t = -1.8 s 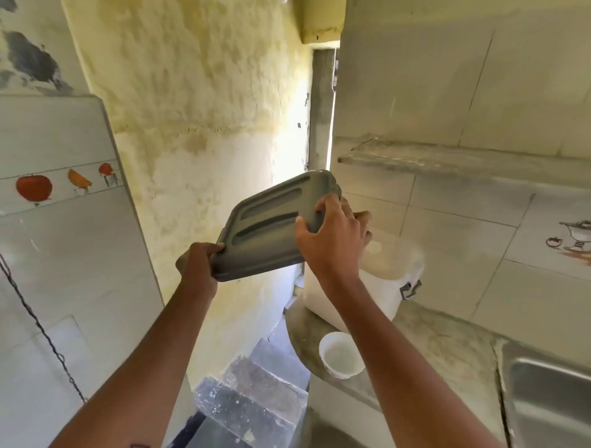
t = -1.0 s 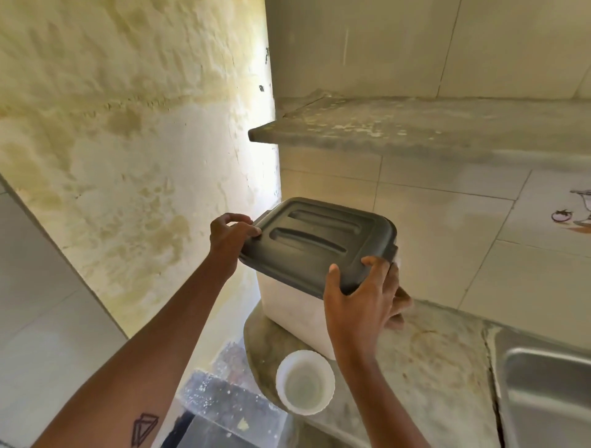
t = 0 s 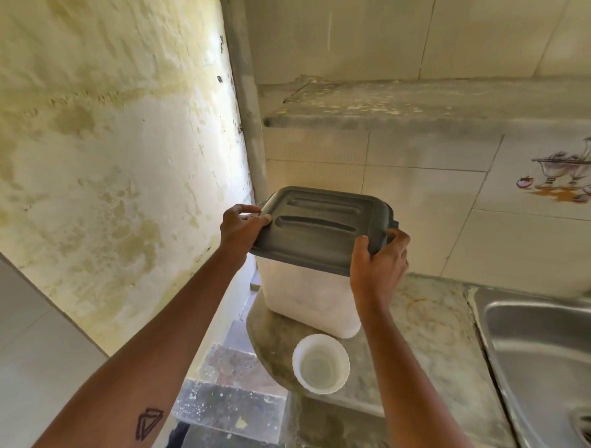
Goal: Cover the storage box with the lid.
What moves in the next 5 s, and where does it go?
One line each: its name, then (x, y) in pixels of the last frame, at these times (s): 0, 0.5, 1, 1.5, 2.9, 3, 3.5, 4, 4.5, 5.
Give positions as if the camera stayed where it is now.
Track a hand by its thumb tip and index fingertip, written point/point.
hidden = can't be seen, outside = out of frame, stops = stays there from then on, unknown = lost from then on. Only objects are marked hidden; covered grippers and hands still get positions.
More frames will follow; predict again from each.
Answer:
dark grey plastic lid: (321, 226) (345, 228) (353, 224) (351, 229) (354, 230) (354, 229) (347, 229) stops
translucent white storage box: (309, 294) (336, 297) (349, 290) (349, 293) (349, 290) (349, 291) (345, 291) stops
left hand: (270, 216)/(261, 211) (294, 222)/(281, 237) (298, 210)/(285, 227) (296, 214)/(285, 235) (297, 213)/(285, 232) (297, 213)/(283, 232) (297, 214)/(284, 232) (311, 202)/(286, 221) (308, 199)/(289, 214) (307, 197)/(285, 207)
right hand: (365, 240)/(383, 234) (402, 232)/(416, 226) (413, 235)/(411, 240) (407, 237)/(408, 231) (391, 222)/(414, 230) (390, 223)/(413, 229) (400, 209)/(405, 219) (405, 209)/(409, 219) (397, 208)/(407, 220) (398, 208)/(404, 219)

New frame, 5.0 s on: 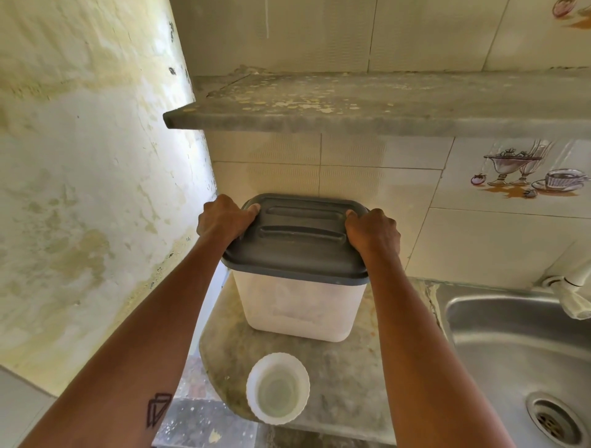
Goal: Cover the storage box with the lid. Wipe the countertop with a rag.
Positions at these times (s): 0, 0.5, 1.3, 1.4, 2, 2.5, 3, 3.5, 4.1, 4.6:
small white bowl with pink pattern: (278, 388) (278, 388) (278, 388) (278, 388) (259, 356) (235, 273) (297, 214) (291, 222) (294, 225) (292, 216)
left hand: (258, 202)/(234, 214) (257, 201)/(242, 209) (208, 335)/(221, 330) (218, 365)/(232, 350) (246, 398)/(249, 349) (231, 293)/(220, 259) (318, 227)/(288, 182) (321, 238)/(293, 206) (331, 206)/(300, 176) (403, 270)/(397, 239)
right hand: (355, 210)/(363, 221) (356, 210)/(364, 220) (345, 347)/(338, 340) (331, 369)/(322, 349) (282, 392)/(281, 379) (261, 310)/(272, 268) (330, 249)/(338, 218) (353, 219)/(348, 210) (355, 215)/(350, 205) (449, 248)/(454, 230)

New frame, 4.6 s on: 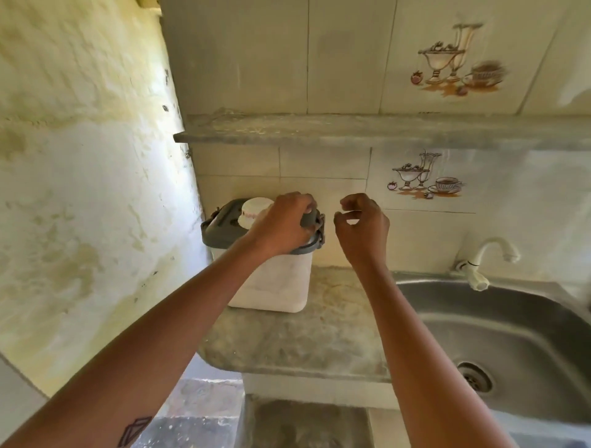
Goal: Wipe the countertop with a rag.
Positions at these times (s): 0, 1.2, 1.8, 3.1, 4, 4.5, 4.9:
left hand: (314, 228)/(312, 211) outside outside (535, 239)/(542, 232) outside outside outside
right hand: (340, 214)/(342, 203) outside outside outside (248, 447)/outside outside outside

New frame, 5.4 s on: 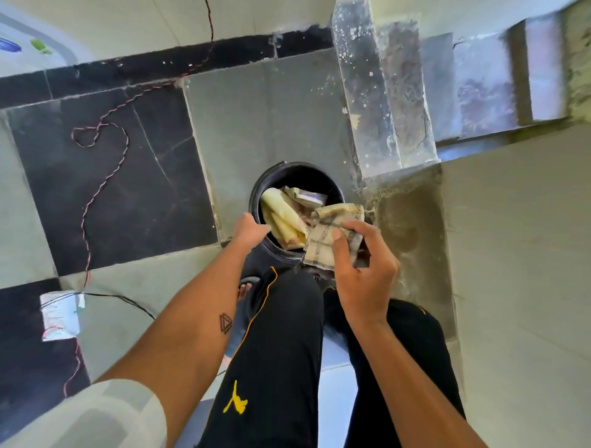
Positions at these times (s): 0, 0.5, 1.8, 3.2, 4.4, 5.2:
checkered rag: (331, 236) (398, 279) hidden hidden hidden hidden
black waste bucket with scraps: (297, 211) (279, 258) outside outside outside outside
left hand: (266, 231)/(258, 229) (241, 272)/(225, 275) unknown
right hand: (342, 233)/(344, 226) (396, 278)/(426, 266) unknown

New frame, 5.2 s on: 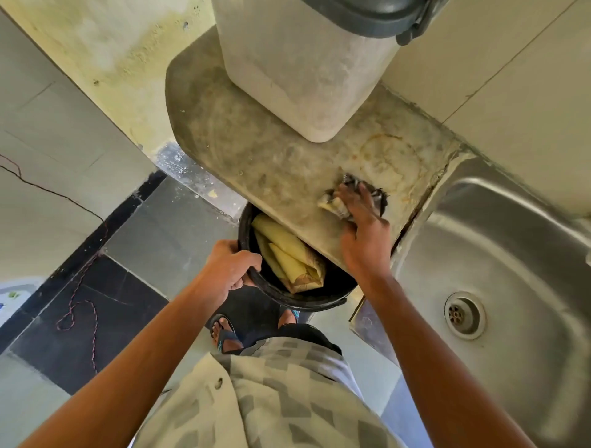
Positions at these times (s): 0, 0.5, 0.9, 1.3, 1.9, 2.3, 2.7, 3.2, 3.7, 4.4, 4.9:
checkered rag: (351, 200) (391, 190) (354, 227) (330, 240) (377, 197) (329, 212) (308, 248) (375, 153) (287, 222) (289, 197) (316, 164)
black waste bucket with scraps: (294, 257) (300, 265) (298, 264) (281, 265) (287, 259) (279, 252) (274, 249) (280, 250) (268, 244) (258, 239) (258, 238)
left hand: (256, 268)/(257, 260) (258, 275)/(259, 268) (258, 274)/(259, 266) (252, 278)/(251, 271) (254, 275)/(252, 267) (255, 273)/(251, 263) (261, 269)/(256, 260) (254, 274)/(251, 265) (250, 266)/(245, 257) (243, 264)/(237, 255) (236, 264)/(231, 256)
right hand: (343, 222)/(336, 190) (381, 205)/(386, 177) (359, 240)/(364, 211) (337, 269)/(331, 232) (387, 214)/(389, 181) (329, 233)/(318, 207) (324, 259)/(293, 254) (372, 164)/(370, 144) (301, 227)/(279, 211) (294, 217)/(276, 196) (323, 181)/(313, 154)

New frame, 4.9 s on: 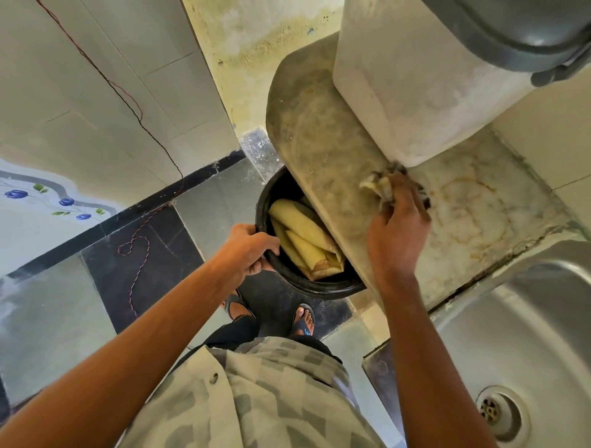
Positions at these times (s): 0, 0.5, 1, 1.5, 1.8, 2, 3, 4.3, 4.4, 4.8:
checkered rag: (390, 187) (318, 233) (306, 216) (341, 175) (342, 195) (357, 161) (304, 183) (266, 165) (273, 158) (285, 117)
black waste bucket with scraps: (305, 237) (291, 230) (289, 231) (298, 230) (295, 226) (289, 221) (280, 201) (256, 167) (256, 164) (252, 147)
left hand: (276, 254)/(274, 244) (271, 250)/(270, 241) (271, 252)/(269, 243) (266, 253)/(265, 243) (262, 250)/(261, 240) (259, 244)/(257, 236) (248, 226)/(247, 219) (229, 191)/(233, 188) (227, 187)/(230, 182) (221, 172)/(222, 167)
right hand: (390, 206)/(390, 175) (333, 251)/(312, 225) (313, 236)/(294, 213) (323, 191)/(324, 171) (356, 201)/(343, 177) (341, 171)/(344, 157) (328, 196)/(307, 164) (270, 178)/(256, 162) (292, 175)/(272, 142) (277, 135)/(271, 111)

